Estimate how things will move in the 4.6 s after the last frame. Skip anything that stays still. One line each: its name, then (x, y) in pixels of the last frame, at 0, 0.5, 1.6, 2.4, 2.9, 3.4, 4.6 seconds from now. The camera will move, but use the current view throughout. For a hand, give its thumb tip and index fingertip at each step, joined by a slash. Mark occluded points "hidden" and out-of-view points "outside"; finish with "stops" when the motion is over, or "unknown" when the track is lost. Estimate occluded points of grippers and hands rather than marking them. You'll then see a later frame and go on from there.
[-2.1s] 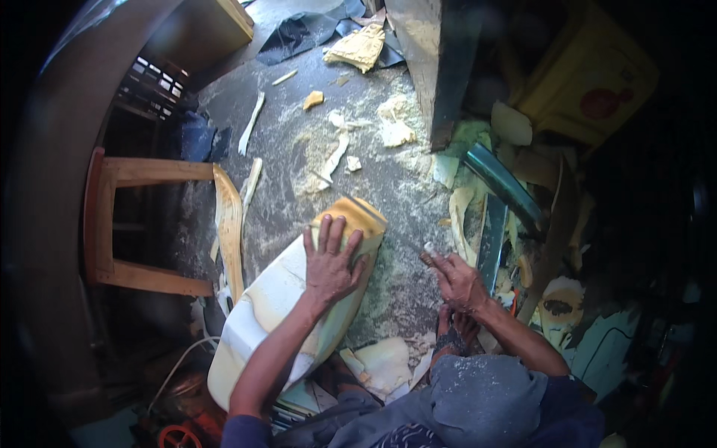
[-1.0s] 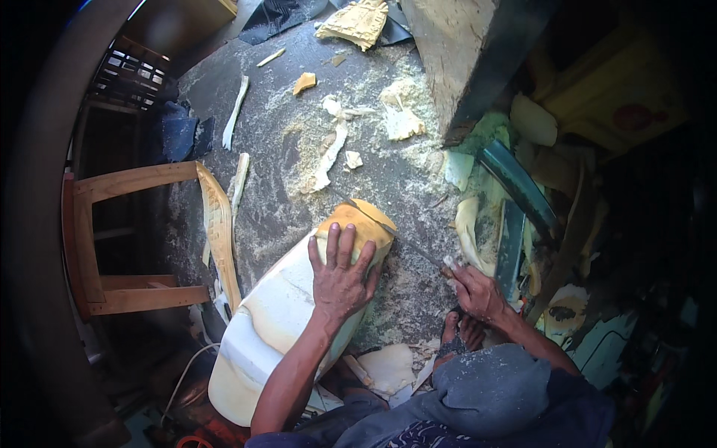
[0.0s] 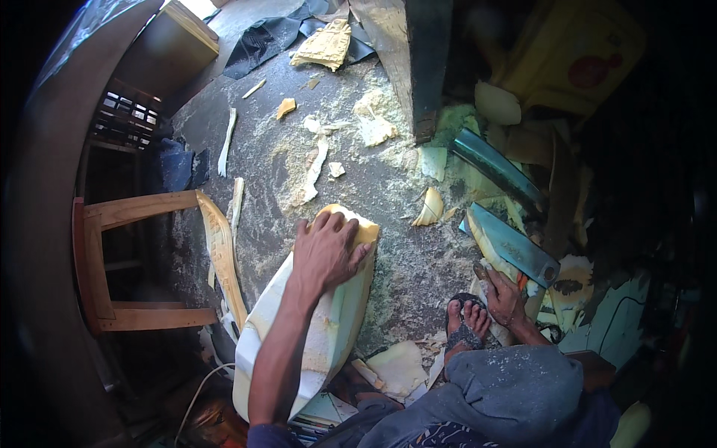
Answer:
foam motorcycle seat cushion: (307, 314) (320, 318) (295, 318) (296, 318) (296, 316) (306, 321) (300, 328)
long thin knife: (479, 270) (486, 259) (387, 247) (372, 231) (405, 250) (470, 265) (388, 258)
curved foam strip: (488, 249) (488, 232) (470, 249) stops
left hand: (364, 245)/(352, 226) (363, 218)/(349, 227) (342, 248)/(334, 226) (344, 249)/(336, 227) (343, 249)/(335, 227) (358, 273)/(349, 247) (377, 283)/(370, 257)
right hand: (492, 287)/(492, 270) (496, 277)/(496, 259) (440, 287)/(434, 263) (433, 279)/(426, 256) (440, 277)/(434, 258) (483, 295)/(477, 275) (464, 302)/(455, 276)

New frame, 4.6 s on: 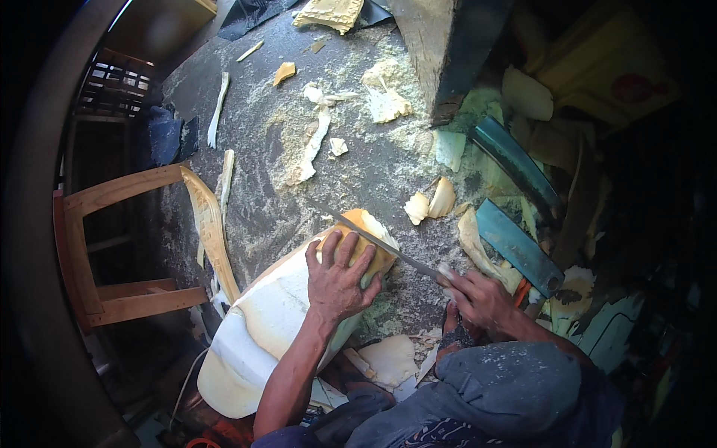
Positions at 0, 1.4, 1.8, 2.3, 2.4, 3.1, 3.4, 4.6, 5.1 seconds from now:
long thin knife: (390, 250) (431, 275) (536, 236) hidden hidden hidden hidden hidden hidden
teal metal hand rasp: (518, 248) (518, 248) (518, 248) (515, 240) (517, 238) (375, 207) (389, 193) (394, 258) (306, 199)
rounded yellow foam offcut: hidden (379, 214) (344, 159) (308, 104) (304, 82) (299, 83) (299, 83) hidden hidden
left hand: (375, 277)/(370, 249) (374, 279)/(369, 255) (354, 272)/(345, 243) (323, 155)/(291, 134) (292, 197)/(265, 171) (301, 286)/(274, 266) (302, 307)/(275, 286) (296, 302)/(264, 286) (287, 300)/(255, 286)
right hand: (465, 305)/(459, 278) (453, 297)/(450, 276) (531, 271)/(536, 249) (524, 275)/(533, 248) (533, 273)/(540, 251) (425, 238)/(420, 211) (433, 221)/(421, 204) (445, 287)/(424, 263) (412, 253)/(380, 226)

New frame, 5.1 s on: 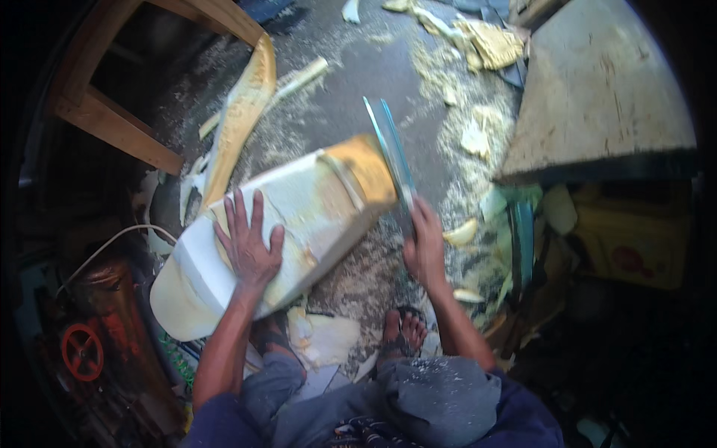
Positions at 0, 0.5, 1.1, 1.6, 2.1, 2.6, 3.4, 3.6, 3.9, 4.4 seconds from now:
teal metal hand rasp: (392, 157) (399, 199) (396, 213) (372, 133) (402, 181) (363, 133) (420, 184) (359, 131) (360, 129) (420, 185)
right hand: (418, 258)/(412, 220) (413, 263)/(414, 228) (417, 258)/(414, 229) (437, 242)/(428, 207) (441, 237)/(428, 204) (452, 225)/(431, 196) (453, 228)/(438, 201) (447, 209)/(425, 180) (449, 213)/(426, 182) (457, 241)/(439, 209)

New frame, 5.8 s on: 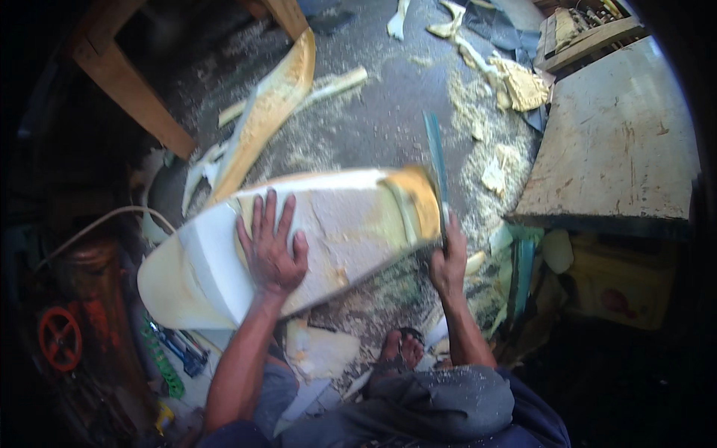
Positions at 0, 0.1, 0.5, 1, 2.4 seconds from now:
teal metal hand rasp: (437, 174) (440, 220) (434, 251) (436, 156) (441, 165)
left hand: (298, 236)/(290, 197) (298, 235)/(289, 197) (299, 237)/(289, 197) (295, 229)/(281, 188) (309, 226)/(290, 184)
right hand: (439, 286)/(446, 250) (433, 294)/(442, 257) (419, 295)/(432, 256) (409, 274)/(426, 235) (430, 264)/(439, 227)

